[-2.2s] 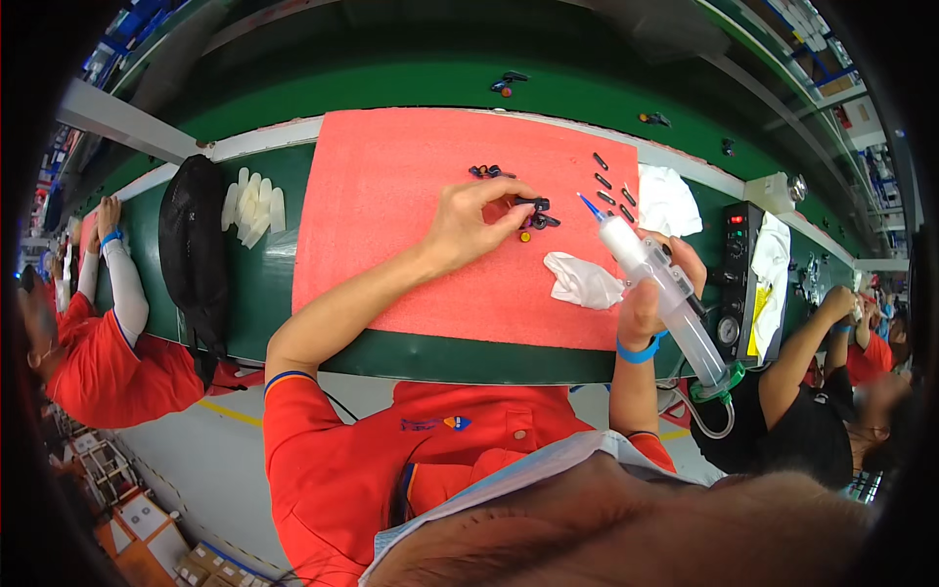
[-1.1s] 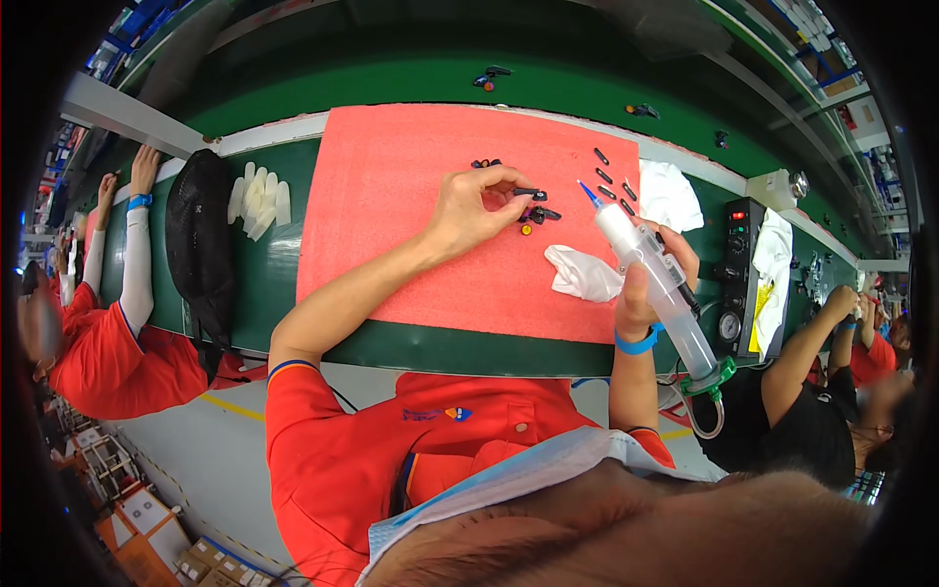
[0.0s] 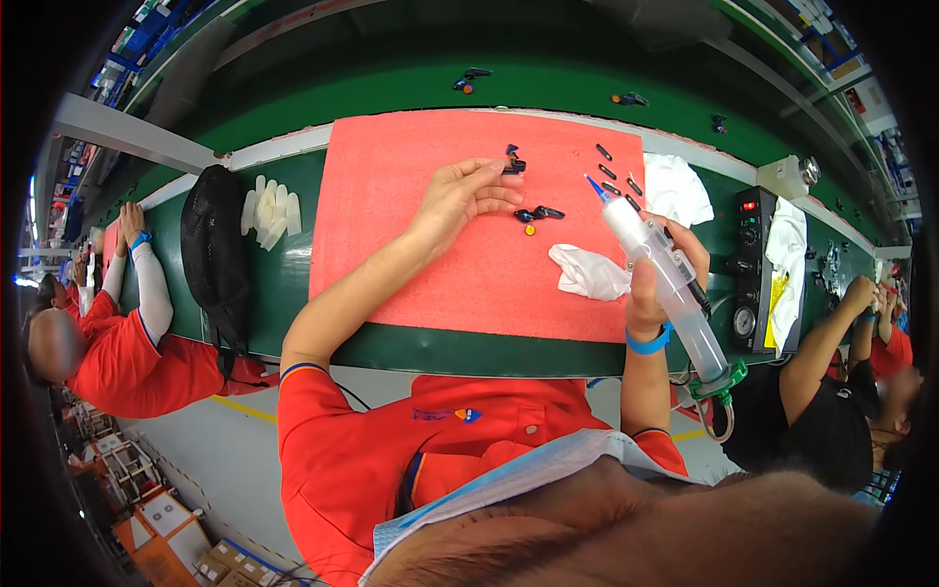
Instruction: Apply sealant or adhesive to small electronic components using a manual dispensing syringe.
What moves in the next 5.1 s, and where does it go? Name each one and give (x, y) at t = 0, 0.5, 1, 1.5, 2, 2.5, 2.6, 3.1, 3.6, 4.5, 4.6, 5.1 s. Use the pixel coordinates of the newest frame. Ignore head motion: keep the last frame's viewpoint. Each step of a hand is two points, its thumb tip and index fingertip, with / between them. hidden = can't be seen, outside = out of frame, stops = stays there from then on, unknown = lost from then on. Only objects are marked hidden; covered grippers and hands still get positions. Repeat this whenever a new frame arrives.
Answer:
clear dispensing syringe with blue tip: (665, 288) (661, 292) (653, 280) (651, 289) (652, 281) (651, 285) (650, 286) (627, 285) (627, 288) (616, 284) stops
dark blue earbud assembly: (514, 163) (404, 59) (367, 80) stops
dark blue earbud assembly: (469, 79) (469, 79) (493, 126) (516, 175) (511, 209) (514, 193) (508, 194) (522, 214) stops
left hand: (495, 163)/(510, 167) (400, 70)/(403, 69) (464, 70)/(465, 60) (499, 173)/(502, 151) (502, 206)/(504, 179) (501, 204)/(502, 198) (500, 199)/(499, 197) (509, 227)/(510, 216) stops
right hand: (636, 261)/(673, 221) (630, 267)/(666, 225) (619, 260)/(660, 220) (623, 267)/(659, 225) (622, 260)/(654, 220) (623, 264)/(656, 221) (619, 267)/(653, 223) (575, 262)/(605, 224) (576, 263)/(605, 227) (562, 256)/(591, 227) stops

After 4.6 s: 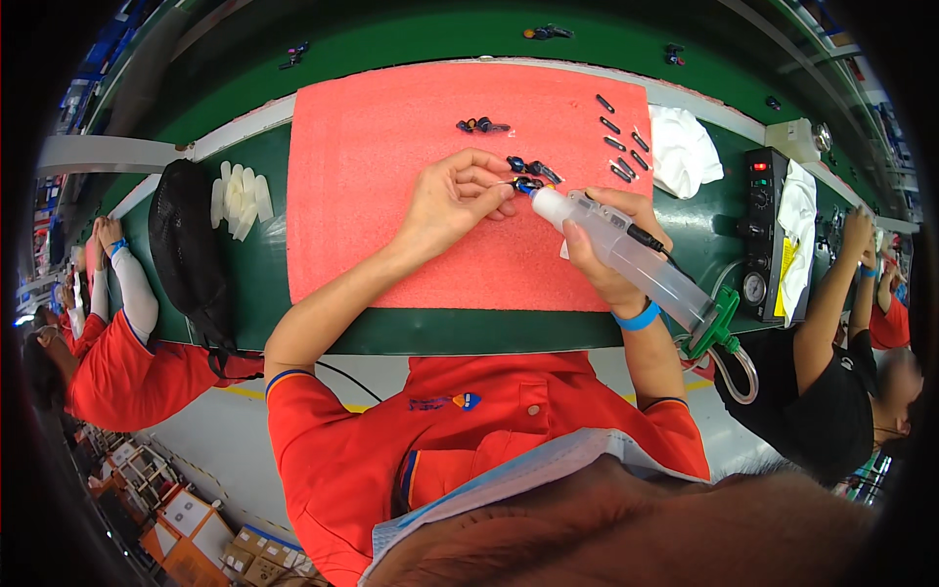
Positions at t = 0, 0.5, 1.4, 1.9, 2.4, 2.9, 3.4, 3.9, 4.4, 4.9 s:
clear dispensing syringe with blue tip: (627, 255) (628, 253) (632, 273) (617, 267) (618, 269) (645, 277) (650, 274) (658, 275) (660, 252) (665, 254)
dark blue earbud assembly: (524, 185) (522, 186) (508, 191) (505, 194) (500, 195) (427, 56) (368, 32) stops
dark blue earbud assembly: (547, 32) (547, 32) (547, 32) (547, 32) (547, 32) (547, 32) (531, 40) (514, 49) (516, 192) (517, 201)
left hand: (507, 190)/(507, 175) (507, 190)/(507, 172) (499, 185)/(508, 175) (503, 189)/(511, 177) (501, 188)/(511, 177) (420, 55)/(422, 48) (482, 37)/(487, 33) (486, 50)/(490, 39) (503, 188)/(512, 181) (504, 191)/(509, 177)
right hand: (565, 223)/(596, 191) (568, 219)/(597, 190) (576, 244)/(613, 206) (560, 236)/(592, 203) (562, 236)/(592, 201) (597, 256)/(649, 209) (600, 256)/(644, 205) (611, 253)/(656, 204) (617, 234)/(647, 185) (627, 237)/(656, 185)

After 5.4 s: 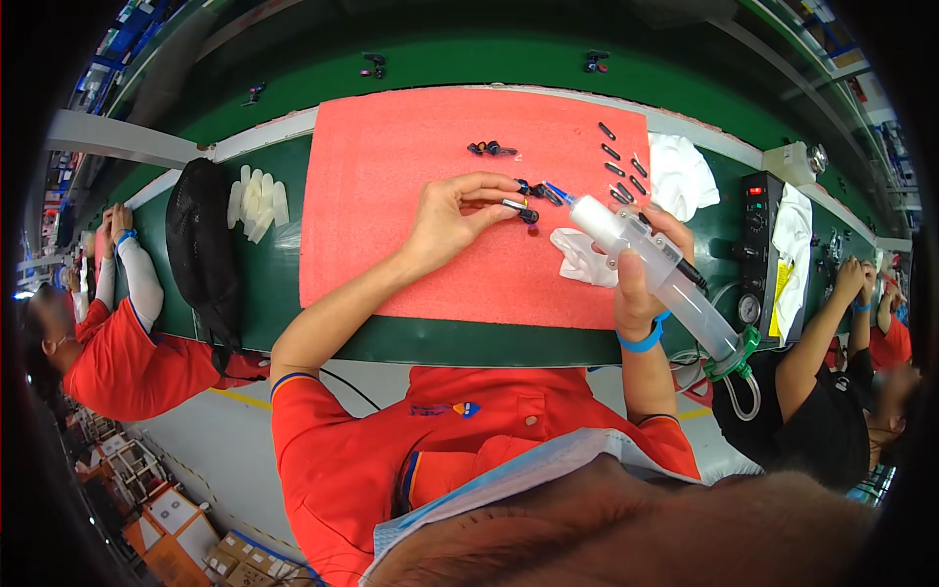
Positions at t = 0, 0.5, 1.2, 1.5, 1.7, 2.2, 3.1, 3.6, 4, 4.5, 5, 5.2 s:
clear dispensing syringe with blue tip: (656, 273) (657, 274) (624, 280) (616, 280) (615, 280) (622, 277) (624, 294) (607, 294) (605, 295) (604, 294) (671, 276) (664, 278)
dark blue earbud assembly: (525, 214) (520, 219) (524, 207) (525, 210) (525, 210) (526, 210) (516, 214) (518, 215) (519, 217) (519, 215) (495, 195) (501, 189)
left hand: (507, 210)/(513, 189) (499, 215)/(501, 204) (512, 212)/(504, 208) (512, 215)/(507, 211) (513, 216)/(506, 210) (513, 215)/(507, 209) (507, 214)/(521, 200) (508, 214)/(522, 201) (512, 214)/(522, 202) (513, 211)/(523, 201) (498, 203)/(498, 204) (501, 200)/(499, 195)
right hand: (621, 256)/(648, 208) (620, 258)/(649, 211) (568, 249)/(598, 215) (564, 248)/(591, 216) (562, 249)/(590, 216) (565, 246)/(592, 218) (572, 271)/(609, 228) (561, 265)/(589, 232) (559, 265)/(585, 235) (558, 264)/(585, 232) (644, 258)/(689, 219) (636, 258)/(681, 221)

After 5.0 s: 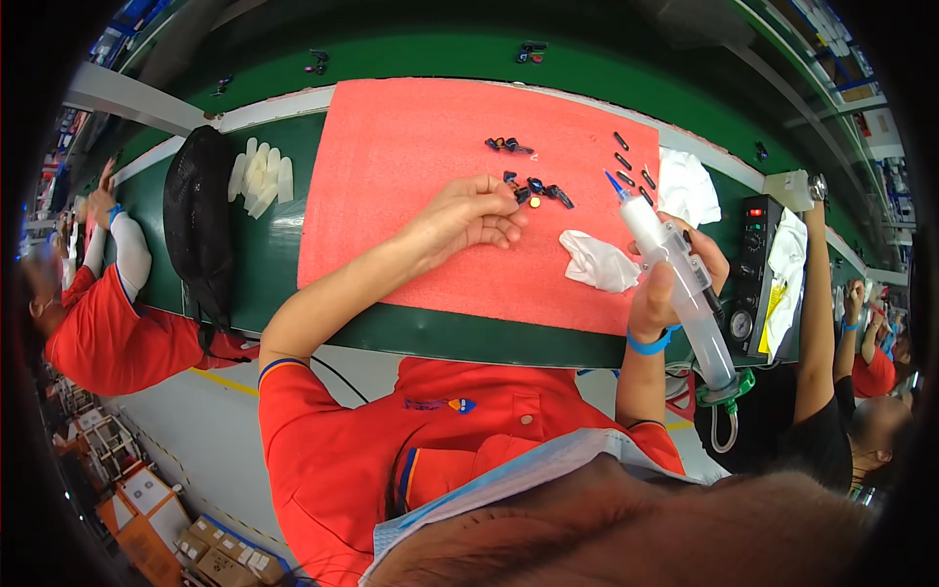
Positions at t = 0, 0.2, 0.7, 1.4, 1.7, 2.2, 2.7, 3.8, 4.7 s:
clear dispensing syringe with blue tip: (678, 285) (671, 286) (665, 291) (664, 288) (666, 286) (667, 291) (663, 287) (631, 288) (624, 286)
dark blue earbud assembly: (516, 189) (524, 184) (536, 193) (535, 198) (512, 128) (437, 46) hidden (377, 50) (377, 50)
dark blue earbud assembly: (530, 53) (530, 53) (530, 53) (530, 53) (530, 53) (530, 53) (502, 37) (547, 197) (548, 201)
left hand: (511, 199)/(510, 201) (515, 196)/(513, 191) (523, 208)/(522, 195) (521, 209)/(522, 194) (492, 137)/(493, 124) (408, 48)/(419, 41) (479, 33)/(485, 26) (523, 200)/(526, 197) (526, 203)/(529, 200)
right hand: (655, 265)/(698, 232) (646, 264)/(690, 233) (637, 269)/(684, 235) (632, 265)/(678, 232) (632, 261)/(677, 231) (625, 263)/(677, 237) (627, 263)/(671, 230) (581, 254)/(616, 223) (574, 252)/(609, 220)

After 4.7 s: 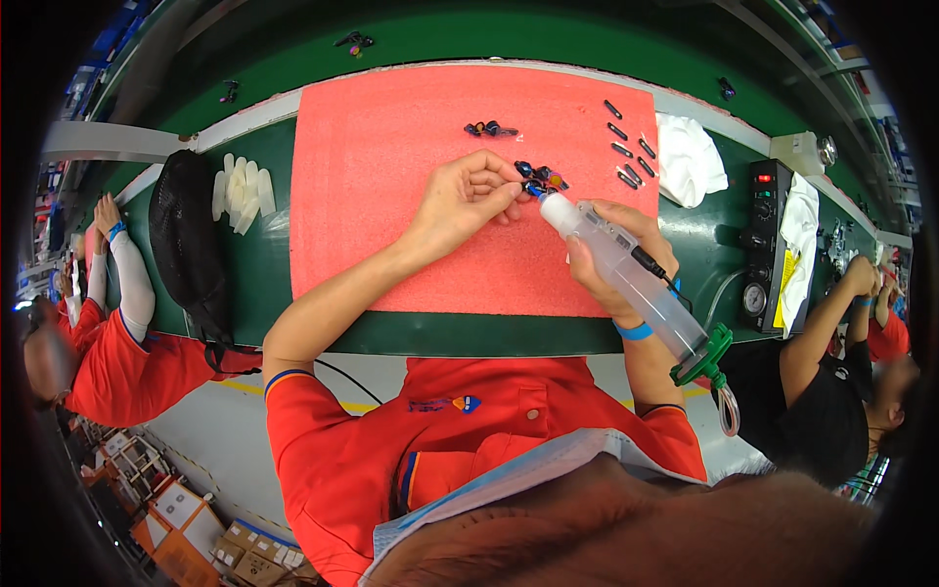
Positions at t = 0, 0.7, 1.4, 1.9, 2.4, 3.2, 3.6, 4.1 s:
clear dispensing syringe with blue tip: (625, 273) (638, 277) (629, 281) (618, 274) (618, 277) (661, 280) (656, 278) (654, 277)
right hand: (569, 239)/(603, 202) (584, 242)/(623, 204) (578, 249)/(615, 216) (567, 241)/(602, 209) (567, 244)/(599, 211) (624, 265)/(682, 226) (620, 259)/(677, 220) (619, 257)/(675, 218)

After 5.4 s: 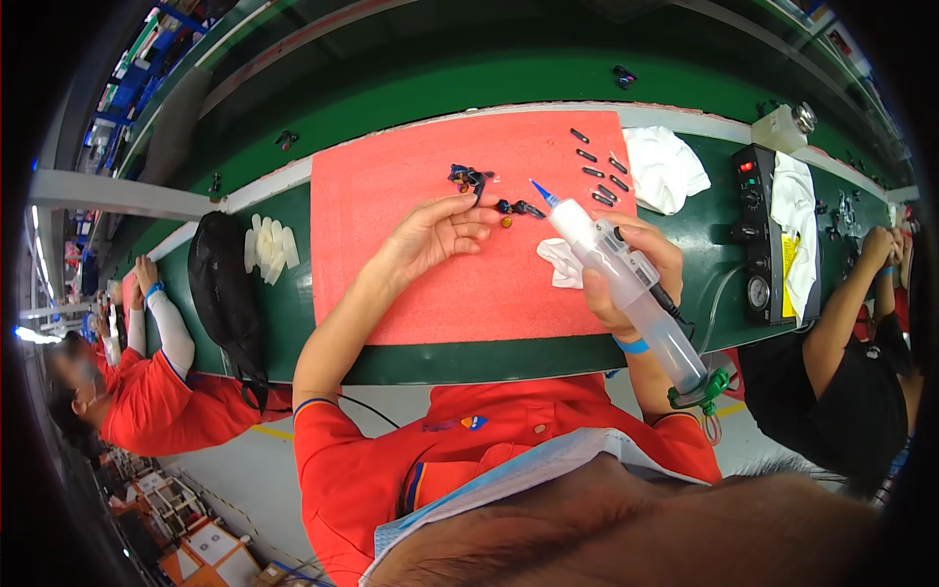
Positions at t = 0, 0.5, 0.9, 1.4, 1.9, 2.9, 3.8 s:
clear dispensing syringe with blue tip: (627, 291) (639, 295) (659, 293) (637, 279) (633, 278) (629, 281) hidden
dark blue earbud assembly: (474, 181) (455, 89) (437, 90) stops
dark blue earbud assembly: (461, 172) (461, 172) (461, 172) (465, 179) (471, 188) (492, 209) (482, 209)
left hand: (465, 192)/(492, 198) (442, 82)/(441, 75) (463, 124)/(461, 116) (469, 176)/(479, 158) (465, 195)/(473, 180) (478, 211)/(477, 194) (470, 210)/(473, 211)
right hand: (579, 276)/(628, 228) (593, 281)/(648, 240) (605, 291)/(677, 252) (588, 262)/(642, 221) (588, 266)/(637, 221) (586, 264)/(633, 219) unknown

